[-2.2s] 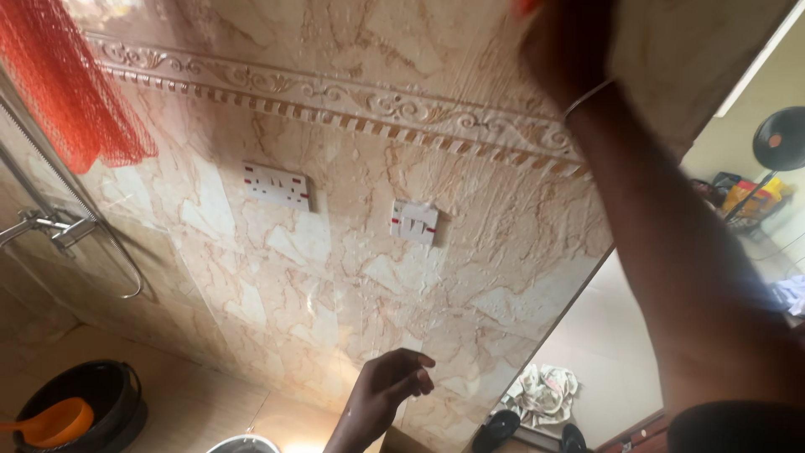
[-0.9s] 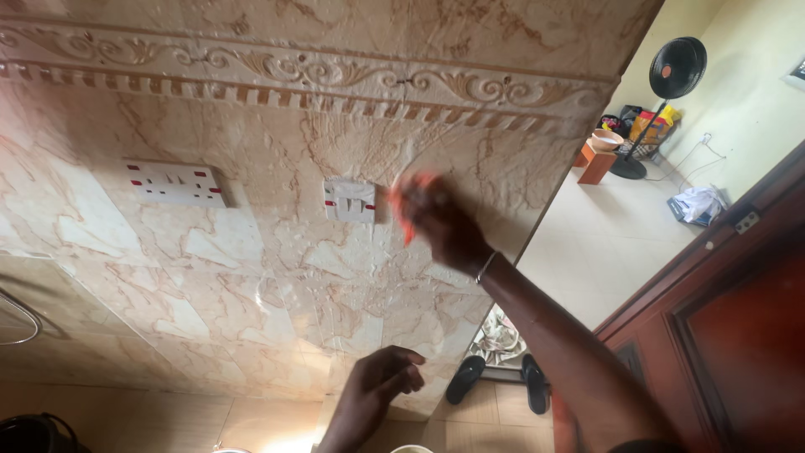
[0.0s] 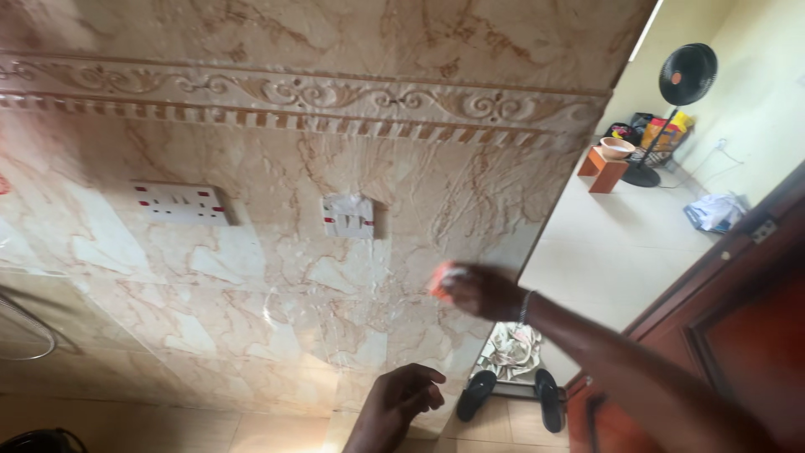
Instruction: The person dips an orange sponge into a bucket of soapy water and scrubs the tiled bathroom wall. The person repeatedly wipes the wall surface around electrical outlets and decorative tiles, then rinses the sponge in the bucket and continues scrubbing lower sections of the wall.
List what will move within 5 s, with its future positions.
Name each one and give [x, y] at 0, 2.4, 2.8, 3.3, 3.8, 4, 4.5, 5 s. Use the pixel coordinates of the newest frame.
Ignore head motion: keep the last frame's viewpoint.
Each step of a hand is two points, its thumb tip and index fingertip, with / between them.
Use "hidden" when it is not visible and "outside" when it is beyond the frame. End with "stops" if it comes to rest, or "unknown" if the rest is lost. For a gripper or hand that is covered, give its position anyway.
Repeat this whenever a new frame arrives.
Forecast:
orange mesh sponge: [443, 281] outside [484, 77] [463, 133] outside [394, 65] [526, 4] outside
left hand: [434, 390]/[440, 383] [483, 414]/[480, 401] [483, 413]/[479, 392] [529, 335]/[531, 314] [560, 335]/[565, 313] [548, 333]/[551, 313] [542, 318]/[543, 297] [525, 365]/[523, 338]
right hand: [441, 290]/[443, 289] outside [505, 90]/[493, 53] [465, 139]/[441, 124] outside [382, 82]/[346, 17] outside outside

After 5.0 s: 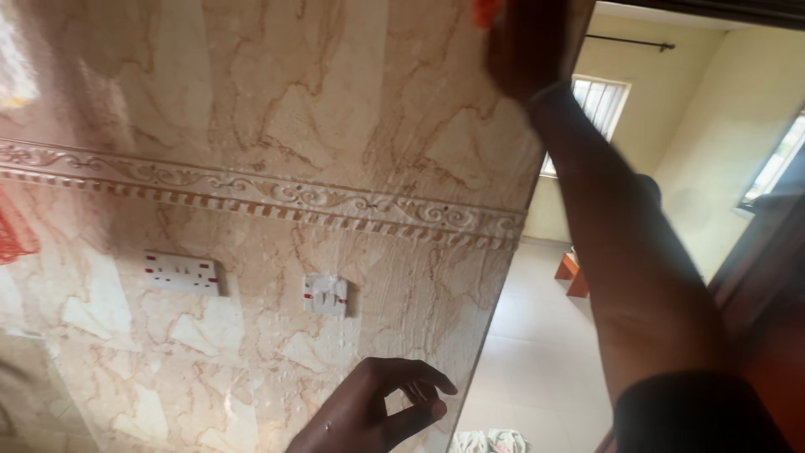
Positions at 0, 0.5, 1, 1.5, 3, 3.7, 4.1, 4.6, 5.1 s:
orange mesh sponge: [487, 11] [474, 39] [286, 173] [446, 131] [399, 140] [401, 67] outside outside outside
left hand: [437, 408]/[443, 387] [340, 396]/[342, 370] [434, 367]/[441, 354] [365, 316]/[370, 306] [384, 165]/[408, 130] [396, 107]/[416, 75] [215, 5]/outside [411, 42]/outside outside
right hand: [505, 26]/outside [465, 61]/[445, 44] [299, 157]/[279, 132] [442, 153]/[444, 116] [439, 260]/[431, 241] [433, 279]/[413, 259] [431, 283]/[414, 262] [428, 284]/[411, 267] [423, 284]/[407, 264]

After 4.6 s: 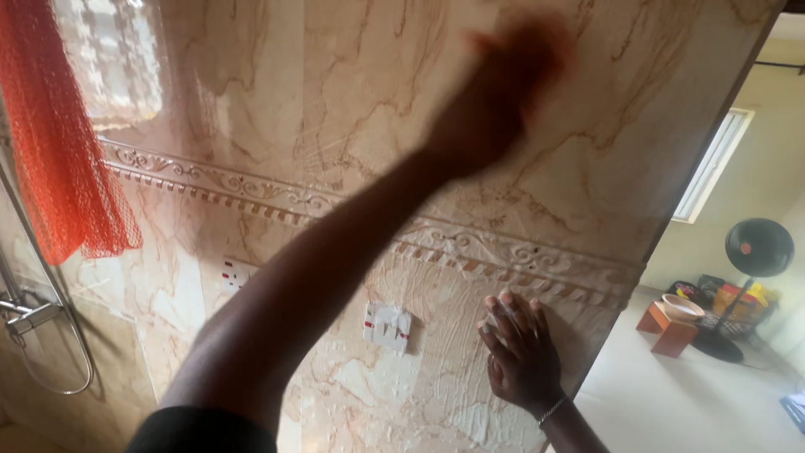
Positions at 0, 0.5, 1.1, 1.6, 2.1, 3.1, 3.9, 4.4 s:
orange mesh sponge: [531, 53] [324, 4] outside outside [508, 218] [342, 233] [405, 249] [271, 222]
left hand: [522, 94]/[556, 47] [335, 5]/outside [545, 21]/outside [334, 2]/outside [488, 227]/[515, 216] [334, 241]/[351, 238] [396, 251]/[406, 247] [273, 222]/[268, 216]

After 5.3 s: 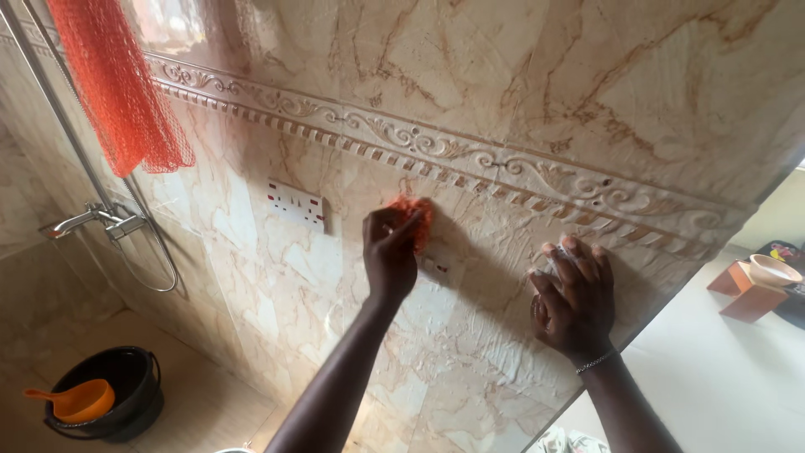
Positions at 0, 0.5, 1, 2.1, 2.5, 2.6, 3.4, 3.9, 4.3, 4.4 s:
orange mesh sponge: [410, 220] [385, 299] [394, 233] [342, 204] [377, 277] [387, 307] [388, 281] [450, 307] [395, 281] [427, 303]
left hand: [407, 224]/[412, 211] [385, 305]/[390, 285] [391, 246]/[398, 227] [355, 231]/[348, 196] [384, 290]/[389, 265] [386, 319]/[391, 291] [391, 287]/[388, 284] [447, 312]/[442, 307] [403, 291]/[392, 287] [435, 306]/[426, 301]

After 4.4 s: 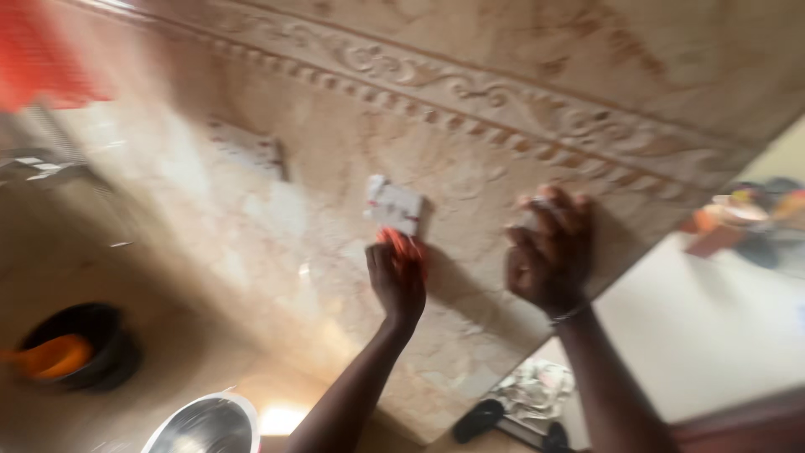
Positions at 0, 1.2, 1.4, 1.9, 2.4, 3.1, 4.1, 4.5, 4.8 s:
orange mesh sponge: [401, 250] [449, 204] [427, 261] [392, 207] [378, 218] [386, 184] [301, 214] [364, 268] [278, 222]
left hand: [410, 254]/[400, 248] [462, 242]/[464, 216] [438, 274]/[447, 265] [399, 219]/[394, 200] [391, 234]/[384, 215] [398, 209]/[400, 191] [334, 213]/[297, 191] [390, 290]/[368, 256] [302, 229]/[286, 210]
right hand: [521, 237]/[512, 230] [522, 235]/[516, 231] [521, 235]/[514, 229] [518, 238]/[509, 233] [523, 239]/[516, 235] [520, 239]/[512, 234] [505, 233]/[496, 231] [493, 238]/[484, 227] [448, 342]/[425, 315]

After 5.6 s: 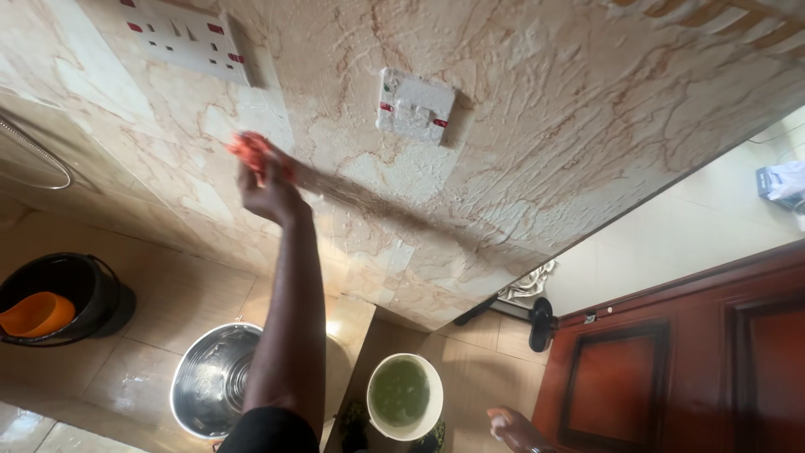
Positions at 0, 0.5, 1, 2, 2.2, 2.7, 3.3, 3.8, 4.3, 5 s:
orange mesh sponge: [259, 156] [354, 192] [272, 149] [238, 150] [317, 209] [321, 184] [366, 210] [388, 232] [272, 203] [307, 219]
left hand: [270, 158]/[250, 152] [354, 186]/[346, 187] [279, 146]/[274, 142] [250, 152]/[232, 155] [332, 206]/[307, 200] [329, 184]/[320, 180] [371, 216]/[348, 201] [389, 226]/[371, 221] [286, 207]/[274, 198] [294, 204]/[312, 208]
right hand: [480, 421]/[477, 404] [420, 312]/[410, 288] [473, 366]/[459, 347] [474, 370]/[465, 354] [469, 371]/[458, 354] [459, 376]/[449, 360] [446, 371]/[437, 357] [437, 373]/[430, 359] [433, 380]/[427, 365] [443, 371]/[438, 357]

